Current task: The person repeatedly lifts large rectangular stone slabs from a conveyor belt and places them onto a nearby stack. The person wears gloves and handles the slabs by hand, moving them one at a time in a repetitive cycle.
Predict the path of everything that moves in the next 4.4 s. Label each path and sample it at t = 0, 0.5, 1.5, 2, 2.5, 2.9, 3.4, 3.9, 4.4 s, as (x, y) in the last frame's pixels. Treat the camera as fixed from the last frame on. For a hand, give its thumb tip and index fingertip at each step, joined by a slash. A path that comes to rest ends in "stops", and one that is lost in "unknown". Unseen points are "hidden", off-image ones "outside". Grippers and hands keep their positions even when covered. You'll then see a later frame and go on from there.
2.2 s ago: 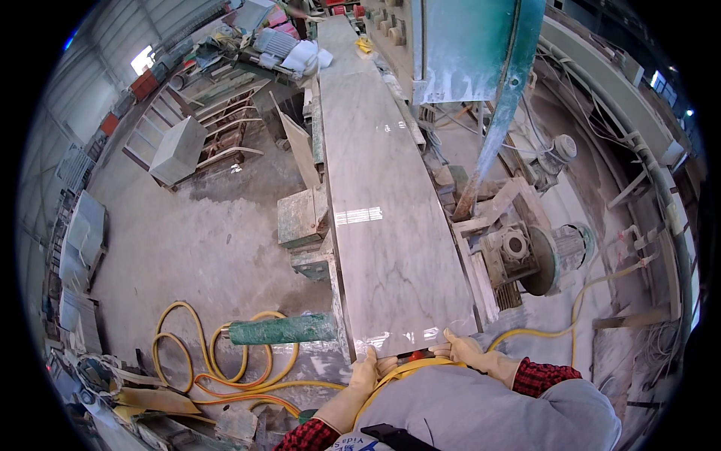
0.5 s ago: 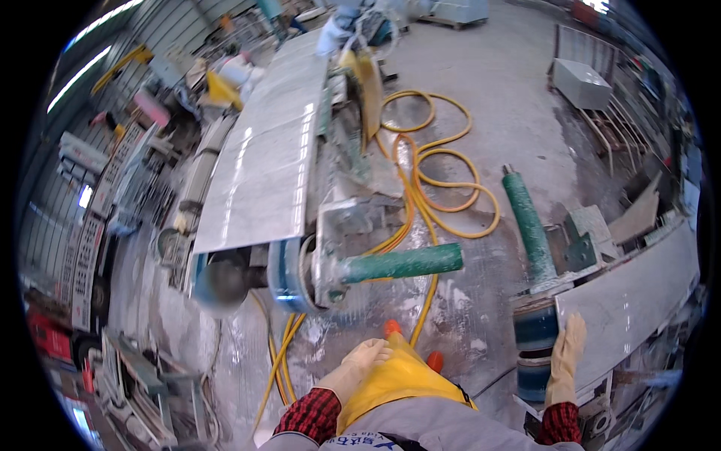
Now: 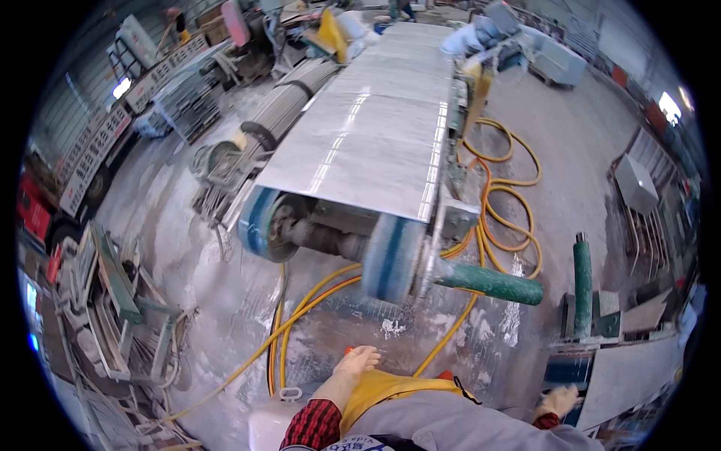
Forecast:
left hand: (372, 349)/(375, 352) (289, 337)/(296, 337) (261, 229)/(264, 229) (295, 198)/(294, 181) (304, 186)/(304, 173) (304, 183)/(303, 170) (300, 186)/(300, 173) stops
right hand: (570, 386)/(573, 383) (407, 237)/(416, 220) (422, 172)/(431, 161) (409, 226)/(422, 212) (414, 229)/(420, 222) (432, 211)/(438, 192) (433, 204)/(437, 185) stops

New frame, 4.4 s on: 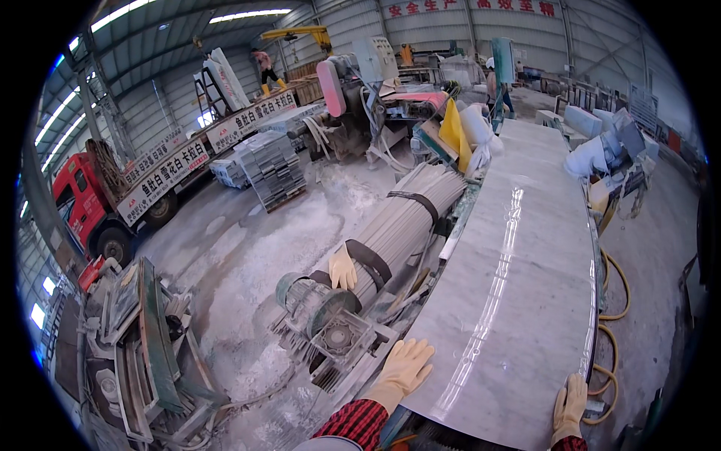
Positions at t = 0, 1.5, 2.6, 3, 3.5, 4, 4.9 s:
grey polished marble slab: (498, 377) (491, 386) (489, 392) (488, 394) stops
right hand: (565, 394)/(574, 376) (566, 399)/(574, 383) (565, 402)/(572, 386) (564, 403)/(572, 387) (564, 405)/(571, 391) stops

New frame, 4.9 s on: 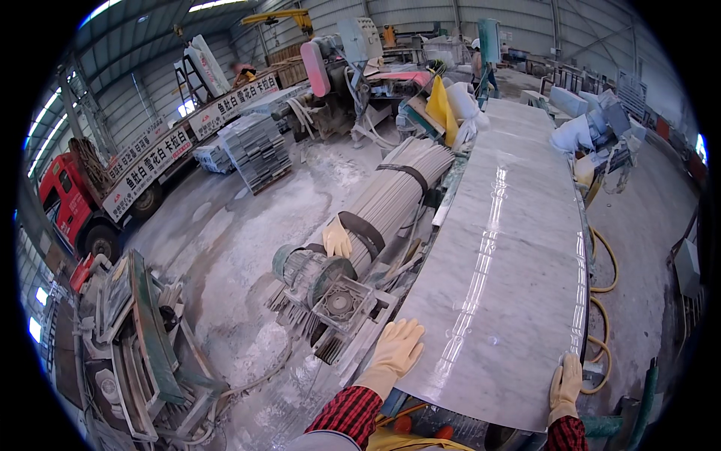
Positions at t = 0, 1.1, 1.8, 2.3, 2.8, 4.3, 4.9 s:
grey polished marble slab: (488, 360) (487, 364) (487, 366) (487, 368) (481, 368) (474, 381) (468, 396)
left hand: (421, 345)/(421, 328) (418, 349)/(418, 332) (417, 351)/(418, 334) (415, 352)/(416, 335) (410, 355)/(412, 336) (409, 351)/(418, 332) (366, 412)/(382, 396)
right hand: (562, 370)/(569, 356) (560, 374)/(568, 359) (559, 376)/(567, 362) (559, 378)/(566, 364) (550, 404)/(560, 391) (488, 426)/(481, 422) (476, 447)/(461, 450)

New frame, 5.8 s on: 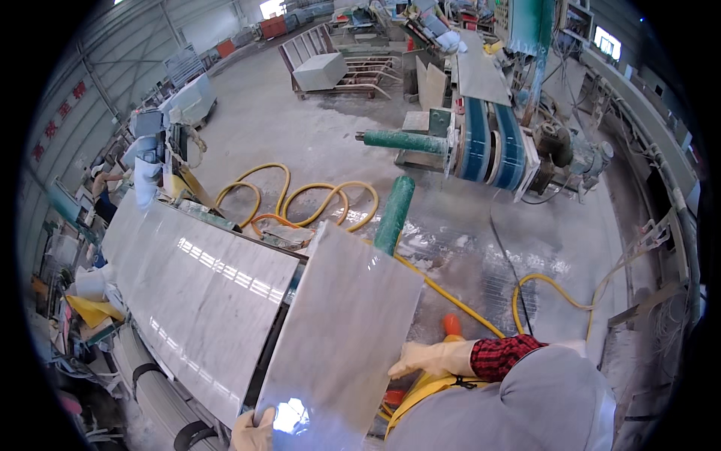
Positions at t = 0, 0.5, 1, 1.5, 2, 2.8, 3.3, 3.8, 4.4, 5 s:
grey polished marble slab: (341, 344) (413, 202) (485, 212) (485, 198) (487, 177) (485, 141) (483, 140) stops
left hand: (270, 411)/(261, 412) (356, 252)/(350, 268) (440, 226)/(433, 243) (440, 210)/(437, 222) (442, 207)/(445, 223) (450, 166)/(443, 181) (444, 167)/(439, 181) (451, 159)/(444, 173) (454, 160)/(448, 175) (444, 167)/(447, 177)
right hand: (400, 373)/(384, 366) (459, 191)/(453, 193) (519, 185)/(512, 194) (521, 200)/(519, 208) (525, 232)/(518, 243) (520, 180)/(523, 199) (517, 173)/(519, 191) (522, 194)/(515, 179) (518, 169)/(521, 187) (522, 175)/(525, 185)

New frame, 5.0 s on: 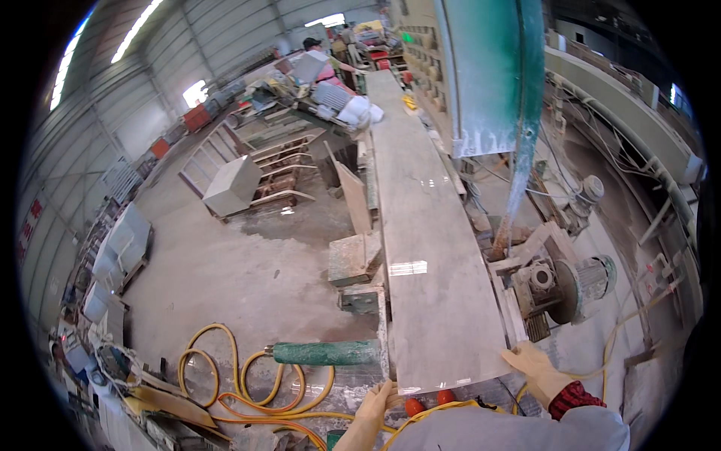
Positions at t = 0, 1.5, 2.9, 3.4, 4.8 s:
left hand: (388, 381)/(396, 386) outside unknown
right hand: (503, 354)/(509, 357) (466, 355)/(454, 350) outside outside outside

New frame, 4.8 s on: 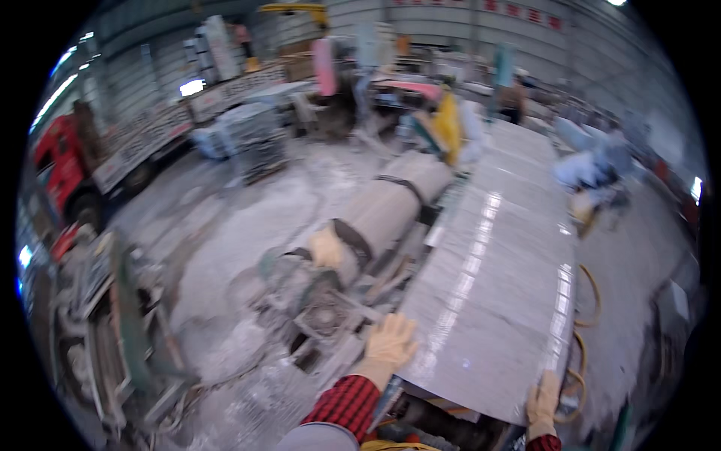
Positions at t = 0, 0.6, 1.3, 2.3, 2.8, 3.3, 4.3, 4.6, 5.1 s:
grey polished marble slab: (482, 355) (481, 356) (480, 357) (475, 361) (474, 363) (473, 365) (472, 368) stops
left hand: (413, 345)/(410, 323) (408, 346)/(404, 325) (405, 348)/(402, 327) (403, 351)/(400, 330) (402, 353)/(398, 332) (400, 355)/(398, 334) (398, 357)/(396, 338) stops
right hand: (533, 389)/(545, 374) (538, 377)/(547, 359) (541, 377)/(548, 362) (540, 381)/(546, 367) (539, 382)/(546, 368) (540, 383)/(547, 370) (538, 386)/(545, 374) stops

